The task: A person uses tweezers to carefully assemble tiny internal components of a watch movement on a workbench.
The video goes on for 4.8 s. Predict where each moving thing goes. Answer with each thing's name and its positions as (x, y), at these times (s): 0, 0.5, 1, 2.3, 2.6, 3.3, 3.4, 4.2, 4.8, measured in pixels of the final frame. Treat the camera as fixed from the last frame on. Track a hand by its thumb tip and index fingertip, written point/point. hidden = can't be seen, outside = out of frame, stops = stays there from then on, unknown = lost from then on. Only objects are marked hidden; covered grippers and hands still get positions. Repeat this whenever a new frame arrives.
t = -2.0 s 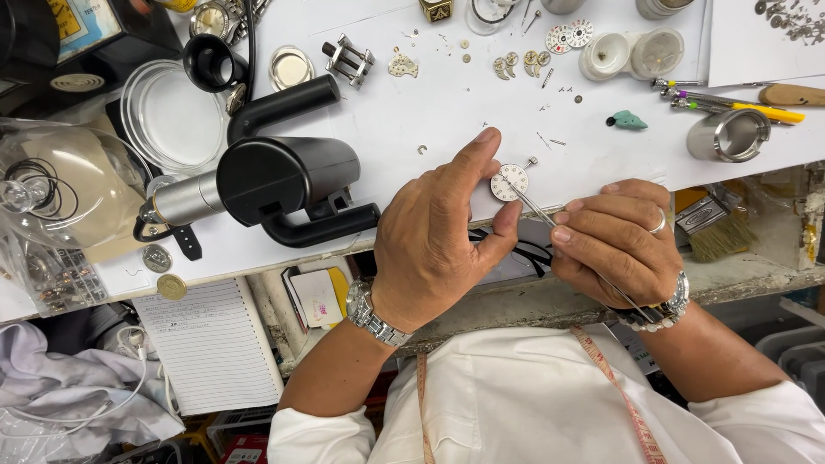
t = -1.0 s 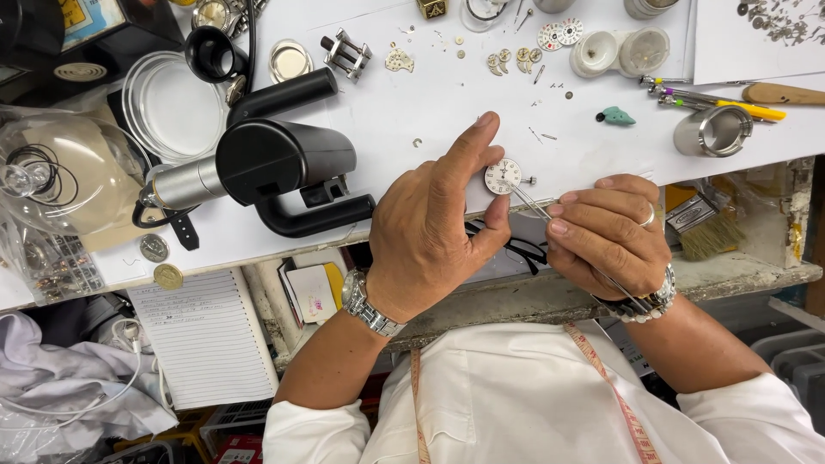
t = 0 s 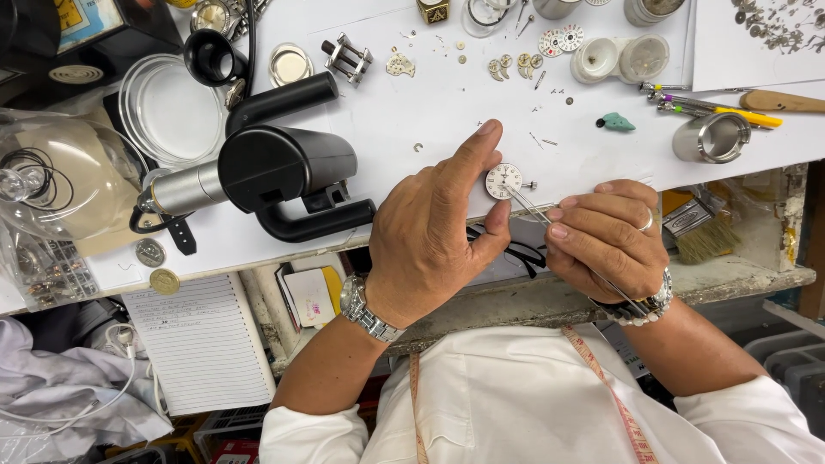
steel tweezers: (576, 249) (575, 249) (574, 250) (621, 251) (624, 253) (641, 233) (651, 234) (630, 240) (630, 234)
left hand: (495, 189)/(486, 137) (494, 190)/(486, 139) (495, 189)/(486, 141) (502, 191)/(466, 106) (497, 195)/(466, 103) (515, 186)/(509, 120) (512, 187)/(509, 115) (514, 189)/(504, 127) (519, 186)/(524, 134)
right hand: (553, 227)/(554, 231) (553, 226)/(554, 231) (554, 226)/(552, 231) (601, 243)/(612, 231) (599, 248)/(609, 230) (620, 211)/(630, 204) (623, 208)/(632, 202) (607, 215)/(603, 215) (613, 211)/(607, 214)

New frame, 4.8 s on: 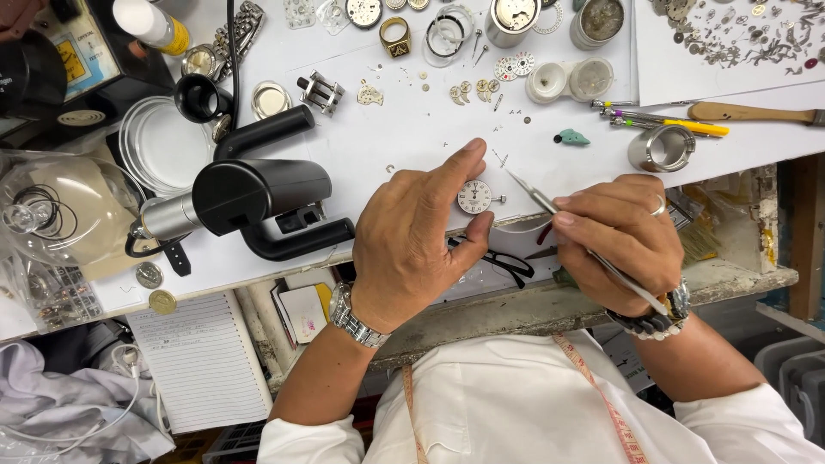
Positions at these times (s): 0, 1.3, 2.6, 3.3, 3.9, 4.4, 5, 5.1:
steel tweezers: (585, 241) (577, 232) (552, 242) (567, 239) (545, 270) (542, 265) stops
left hand: (481, 200)/(470, 153) (479, 199)/(473, 153) (465, 207)/(431, 147) (466, 211)/(411, 133) (469, 212)/(428, 146) (479, 202)/(427, 147) stops
right hand: (570, 220)/(562, 223) (562, 218)/(551, 216) (539, 231)/(536, 234) (562, 218)/(547, 228) (520, 251)/(519, 250) (526, 250)/(523, 249) stops

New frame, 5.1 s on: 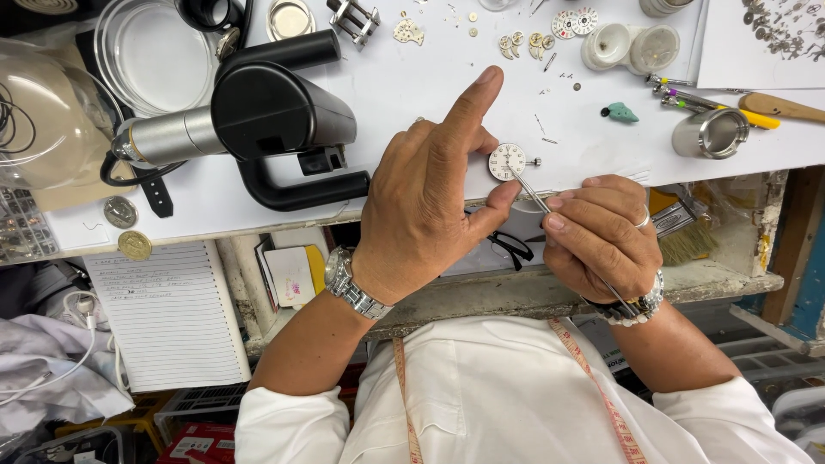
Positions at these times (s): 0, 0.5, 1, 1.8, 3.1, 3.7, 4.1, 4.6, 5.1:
steel tweezers: (571, 240) (570, 240) (568, 241) (621, 233) (607, 232) (571, 233) (570, 232) (568, 232) (590, 234)
tiny metal watch hand: (548, 140) (548, 140) (548, 140) (548, 140) (547, 147) (508, 161) (508, 160) (507, 160) hidden
left hand: (512, 170)/(486, 92) (511, 171)/(487, 94) (512, 172)/(487, 92) (512, 182)/(518, 95) (511, 177)/(508, 94) (489, 177)/(490, 94) (490, 181)/(493, 94) (489, 179)/(495, 94) (509, 170)/(494, 95)
right hand: (557, 222)/(551, 221) (559, 218)/(551, 222) (556, 222)/(549, 222) (603, 209)/(607, 213) (592, 216)/(589, 217) (551, 221)/(553, 222) (552, 220)/(553, 222) (552, 218)/(549, 221) (572, 222)/(580, 216)

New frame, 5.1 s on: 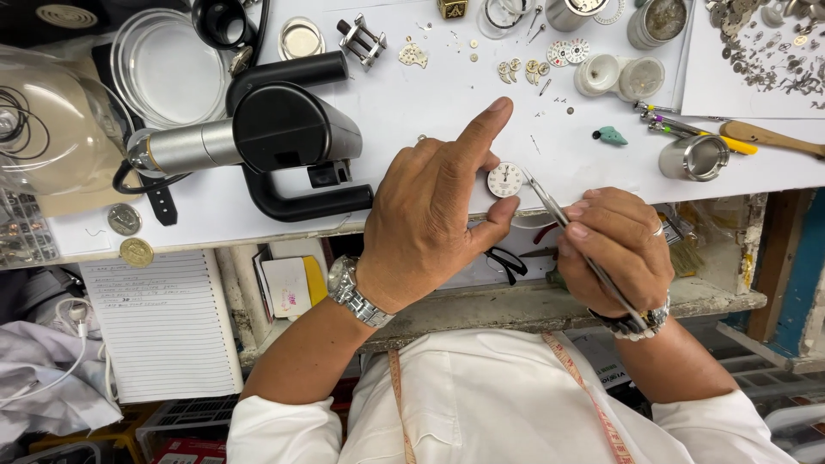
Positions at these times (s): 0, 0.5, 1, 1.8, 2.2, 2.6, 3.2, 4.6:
right hand: (568, 237)/(575, 231) (559, 229)/(559, 227) (556, 231)/(557, 226) (559, 231)/(563, 227) (556, 232)/(558, 228) (555, 232)/(557, 227) (558, 235)/(559, 227) (551, 235)/(549, 232)

